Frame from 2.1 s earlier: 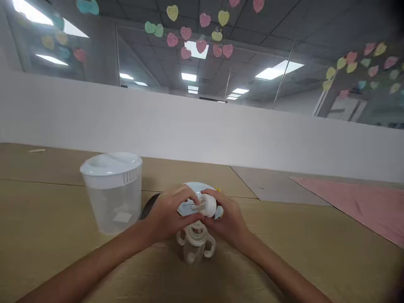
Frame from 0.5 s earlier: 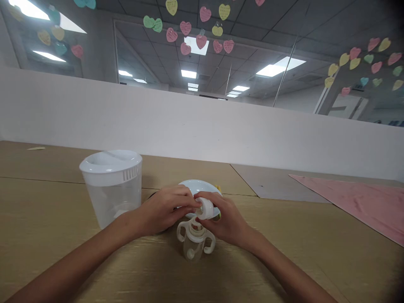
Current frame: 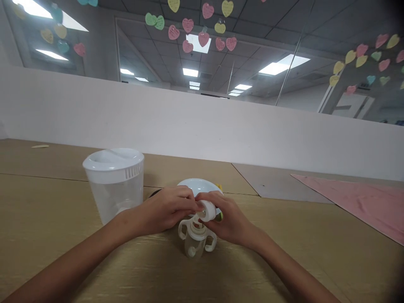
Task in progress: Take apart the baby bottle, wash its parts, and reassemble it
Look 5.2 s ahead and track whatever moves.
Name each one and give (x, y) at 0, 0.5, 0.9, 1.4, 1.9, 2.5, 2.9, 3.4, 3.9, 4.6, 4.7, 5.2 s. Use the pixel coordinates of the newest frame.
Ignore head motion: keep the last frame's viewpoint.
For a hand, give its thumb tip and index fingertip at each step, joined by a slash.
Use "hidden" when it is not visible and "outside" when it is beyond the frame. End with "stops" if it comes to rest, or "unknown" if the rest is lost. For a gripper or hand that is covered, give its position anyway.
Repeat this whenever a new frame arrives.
bottle nipple with white collar: (206, 210) (211, 203) (209, 206) (209, 207) (209, 205) (207, 209) (207, 209) (214, 192) (202, 213) (202, 219) stops
left hand: (194, 209)/(200, 215) (202, 215)/(207, 196) (203, 214)/(198, 208) (201, 214)/(195, 212) (206, 211)/(203, 199) (195, 213)/(199, 209) (197, 210)/(199, 212) (190, 218)/(192, 196) (206, 240)/(196, 206) (207, 234)/(198, 208) (207, 235)/(198, 208) (207, 234)/(200, 211)
right hand: (205, 218)/(196, 203) (203, 212)/(201, 192) (202, 216)/(202, 195) (203, 217)/(203, 195) (204, 211)/(203, 196) (204, 215)/(199, 202) (204, 216)/(199, 202) (210, 197)/(210, 188) (202, 222)/(201, 210) (207, 210)/(202, 205) (208, 210)/(202, 208) (202, 208)/(206, 205)

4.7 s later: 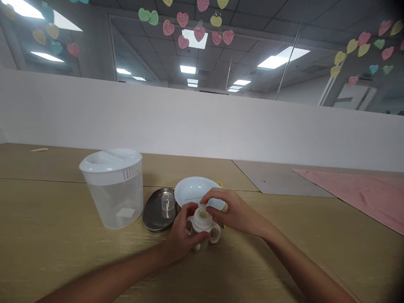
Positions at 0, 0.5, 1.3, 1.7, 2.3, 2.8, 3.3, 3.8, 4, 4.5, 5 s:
right hand: (208, 208)/(202, 206) (202, 207)/(206, 204) (204, 207)/(200, 206) (203, 206)/(202, 206) (203, 208)/(203, 209) (202, 207)/(208, 212) (203, 209)/(209, 213) (202, 214)/(208, 216) (202, 211)/(210, 217) (199, 208)/(211, 220) (204, 217)/(205, 218)

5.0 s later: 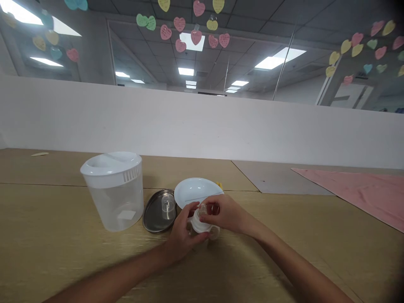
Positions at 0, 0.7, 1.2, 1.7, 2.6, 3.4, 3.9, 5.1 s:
clear bottle cap: (168, 205) (168, 205) (169, 199) (167, 198) (193, 196) (203, 212) stops
left hand: (207, 234)/(199, 205) (185, 215)/(182, 202) (172, 201)/(172, 188) (171, 196)/(163, 187) (193, 203)/(187, 187) (201, 224)/(201, 201) (198, 227)/(198, 201) (199, 227)/(199, 203)
right hand: (203, 217)/(205, 218) (203, 216)/(204, 212) (205, 216)/(204, 213) (206, 215)/(201, 212) (204, 217)/(198, 189) (205, 232)/(195, 195) (203, 231)/(193, 205) (202, 232)/(195, 208)

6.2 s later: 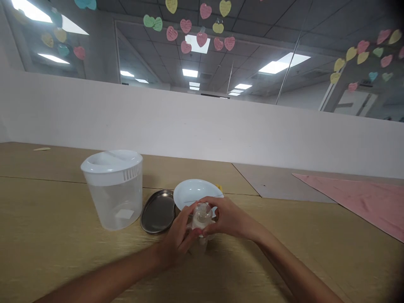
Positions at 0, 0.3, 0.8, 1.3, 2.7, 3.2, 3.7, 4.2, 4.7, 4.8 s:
clear bottle cap: (203, 214) (203, 212) (203, 213) (202, 212) (217, 190) (211, 205) (209, 205) (191, 201) stops
left hand: (198, 228)/(198, 204) (198, 229)/(198, 204) (198, 229)/(197, 204) (198, 229)/(198, 204) (209, 243)/(202, 206) (209, 244)/(203, 209) (208, 244)/(203, 209) (209, 244)/(202, 210) (209, 242)/(206, 215) (209, 241)/(206, 216)
right hand: (203, 236)/(196, 211) (203, 235)/(197, 210) (204, 238)/(199, 211) (204, 235)/(199, 210) (213, 199)/(220, 183) (221, 210)/(205, 195) (217, 209)/(206, 189) (210, 194)/(204, 195) (197, 225)/(198, 216) (200, 224)/(195, 211)

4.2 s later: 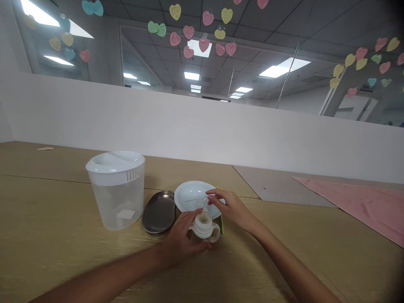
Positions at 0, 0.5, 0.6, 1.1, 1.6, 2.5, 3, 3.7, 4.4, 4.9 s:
bottle nipple with white collar: (203, 223) (203, 223) (203, 223) (204, 223) (202, 224) (206, 222) (213, 195) (215, 192) (206, 200) (208, 200)
clear baby bottle with handles: (201, 239) (201, 242) (201, 242) (201, 242) (200, 243) (203, 241) (202, 238) (201, 238) (208, 245) (208, 245)
left hand: (209, 245)/(203, 211) (209, 243)/(206, 216) (209, 243)/(207, 217) (209, 243)/(206, 215) (210, 244)/(208, 218) (211, 246)/(208, 221) (208, 247)/(202, 206) (208, 250)/(204, 216) (191, 213)/(198, 209) (195, 216)/(201, 210)
right hand: (211, 196)/(205, 197) (198, 226)/(198, 217) (201, 225)/(196, 212) (202, 228)/(193, 204) (198, 236)/(192, 219) (211, 211)/(203, 215) (222, 187)/(219, 182) (219, 183)/(220, 182) (210, 191)/(211, 194) (211, 190)/(214, 192)

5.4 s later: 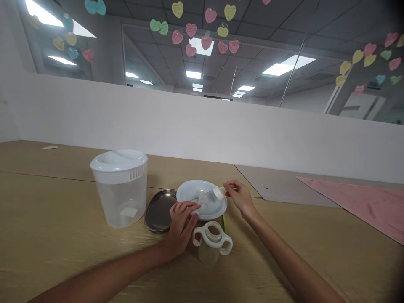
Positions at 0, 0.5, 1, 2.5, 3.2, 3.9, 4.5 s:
bottle nipple with white collar: (218, 193) (216, 195) (216, 196) (215, 198) (212, 197) (197, 211) (197, 214)
left hand: (196, 213)/(202, 209) (195, 211)/(202, 208) (197, 215)/(202, 207) (195, 214)/(202, 209) (193, 217)/(196, 202) (196, 220)/(196, 201) (197, 224)/(198, 203)
right hand: (224, 184)/(225, 186) (222, 185)/(224, 188) (221, 186)/(222, 189) (219, 187)/(220, 190) (214, 188)/(218, 193) (200, 214)/(201, 211) (201, 214)/(199, 216)

